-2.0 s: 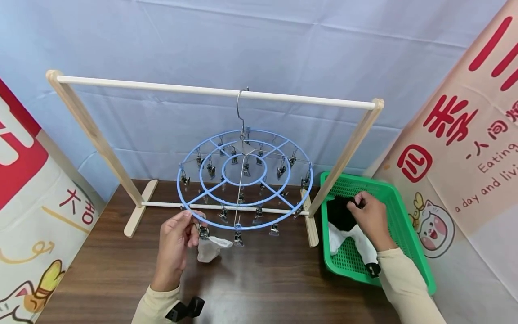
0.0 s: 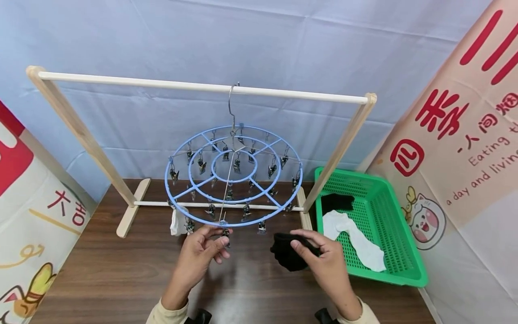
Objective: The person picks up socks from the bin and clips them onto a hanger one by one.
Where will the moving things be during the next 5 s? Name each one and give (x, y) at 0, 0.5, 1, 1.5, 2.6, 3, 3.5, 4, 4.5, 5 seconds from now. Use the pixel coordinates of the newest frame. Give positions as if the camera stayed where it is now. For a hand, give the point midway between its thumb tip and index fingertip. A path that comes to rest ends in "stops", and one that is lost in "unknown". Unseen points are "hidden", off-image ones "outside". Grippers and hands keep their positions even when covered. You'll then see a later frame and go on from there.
black sock: (290, 251) (267, 258) (261, 262) (261, 262) (263, 263) (261, 263) (259, 265) (256, 265) (253, 266) (251, 267)
right hand: (298, 237) (273, 246) (265, 250) (265, 250) (265, 250) (263, 251) (260, 253) (256, 253) stops

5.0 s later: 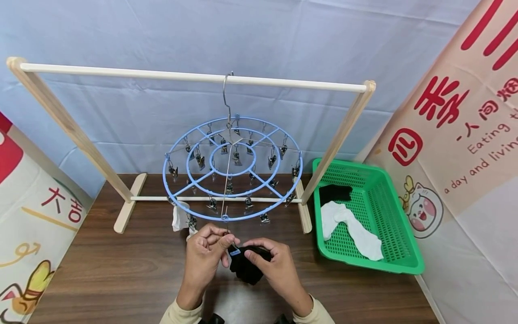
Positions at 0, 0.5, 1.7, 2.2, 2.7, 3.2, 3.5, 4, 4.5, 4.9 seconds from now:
black sock: (247, 264) (248, 263) (220, 242) stops
left hand: (237, 236) (238, 236) (224, 229) (231, 234) (256, 237) (258, 231) (259, 227) (263, 225) (267, 221) (269, 221)
right hand: (251, 249) (251, 250) (272, 247) (299, 230) (341, 190) (355, 177) (356, 172) (356, 173) (355, 186) (353, 195)

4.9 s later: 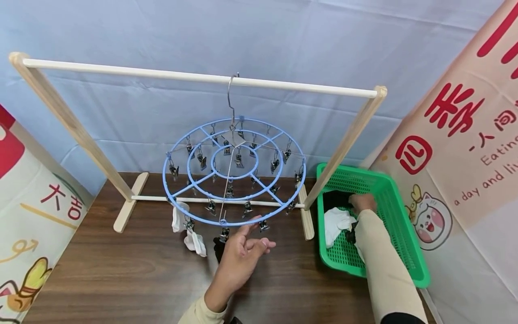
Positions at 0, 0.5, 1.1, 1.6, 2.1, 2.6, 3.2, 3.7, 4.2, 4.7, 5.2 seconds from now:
black sock: (338, 199) (335, 200) (340, 199) (342, 194) (342, 192) (344, 190) (356, 189) (363, 188) (359, 204) (339, 235) (306, 258)
left hand: (270, 227) (272, 227) (275, 229) (276, 231) (275, 232) (276, 236) (271, 243) (267, 244) (263, 244) (263, 240) (262, 237)
right hand: (358, 202) (356, 204) (360, 197) (367, 190) (369, 181) (365, 175) (377, 175) (388, 173) (377, 180) (346, 197) (313, 229)

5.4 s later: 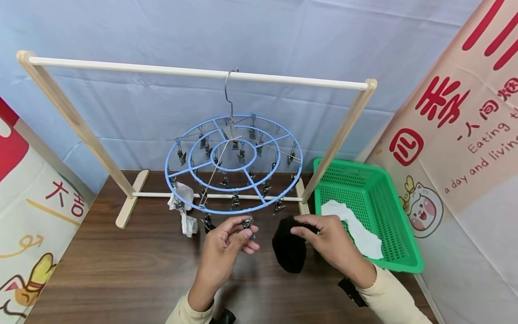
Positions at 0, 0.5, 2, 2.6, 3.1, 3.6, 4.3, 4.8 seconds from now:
black sock: (290, 245) (275, 251) (268, 268) (263, 268) (259, 265) (254, 262) (254, 261) (232, 232)
left hand: (258, 224) (256, 229) (253, 231) (250, 230) (249, 229) (248, 228) (252, 229) (247, 228)
right hand: (298, 227) (277, 241) (261, 249) (258, 248) (255, 244) (253, 244) (255, 249) (258, 250)

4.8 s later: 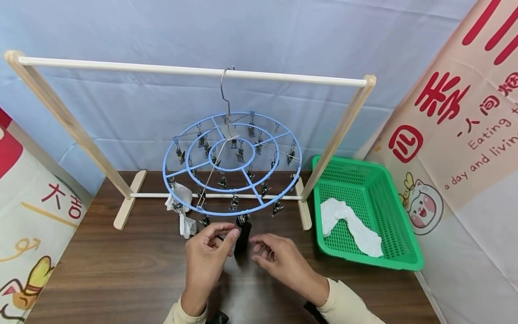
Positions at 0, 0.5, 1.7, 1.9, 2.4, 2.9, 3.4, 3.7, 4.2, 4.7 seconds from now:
white sock: (331, 212) (331, 212) (331, 212) (329, 210) (328, 210) (329, 210) (330, 207) (329, 208) (334, 216) (316, 225)
left hand: (244, 229) (263, 230) (285, 207) (285, 211) (287, 216) (283, 222) (273, 224) (269, 228) (259, 228) (257, 230)
right hand: (257, 251) (288, 246) (342, 198) (338, 200) (340, 200) (346, 201) (345, 201) (345, 201) (356, 199) (340, 208)

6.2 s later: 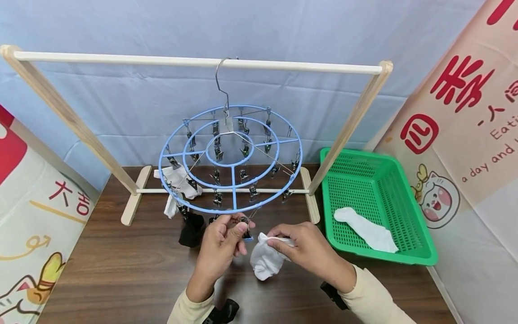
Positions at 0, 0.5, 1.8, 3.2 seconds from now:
white sock: (266, 257) (264, 260) (254, 259) (256, 254)
right hand: (273, 242) (268, 245) (259, 238) (268, 236)

